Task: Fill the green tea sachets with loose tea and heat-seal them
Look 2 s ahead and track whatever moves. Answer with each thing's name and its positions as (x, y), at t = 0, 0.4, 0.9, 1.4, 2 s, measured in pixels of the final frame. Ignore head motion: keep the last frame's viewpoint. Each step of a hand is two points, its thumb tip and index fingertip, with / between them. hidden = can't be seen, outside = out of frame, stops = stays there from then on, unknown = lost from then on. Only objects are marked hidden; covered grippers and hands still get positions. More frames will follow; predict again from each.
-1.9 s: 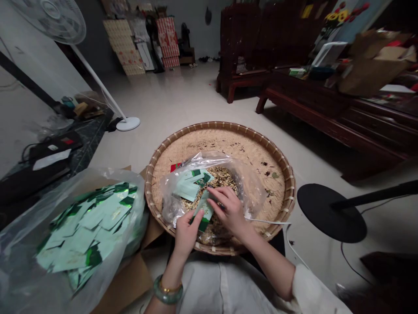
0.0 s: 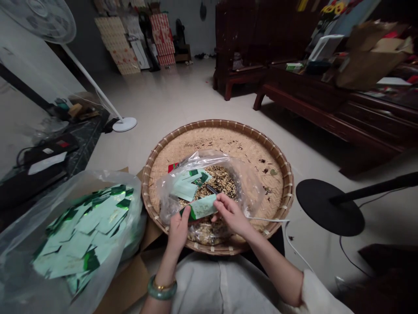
dark tea scoop: (216, 193) (216, 193) (216, 193) (220, 199) (221, 202)
left hand: (192, 205)/(198, 205) (189, 205)/(193, 199) (202, 214)/(203, 197) (199, 212)/(197, 197) (199, 211)/(196, 197)
right hand: (212, 201)/(213, 207) (209, 203)/(204, 215) (214, 194)/(209, 209) (225, 192)/(208, 183) (224, 193)/(212, 183)

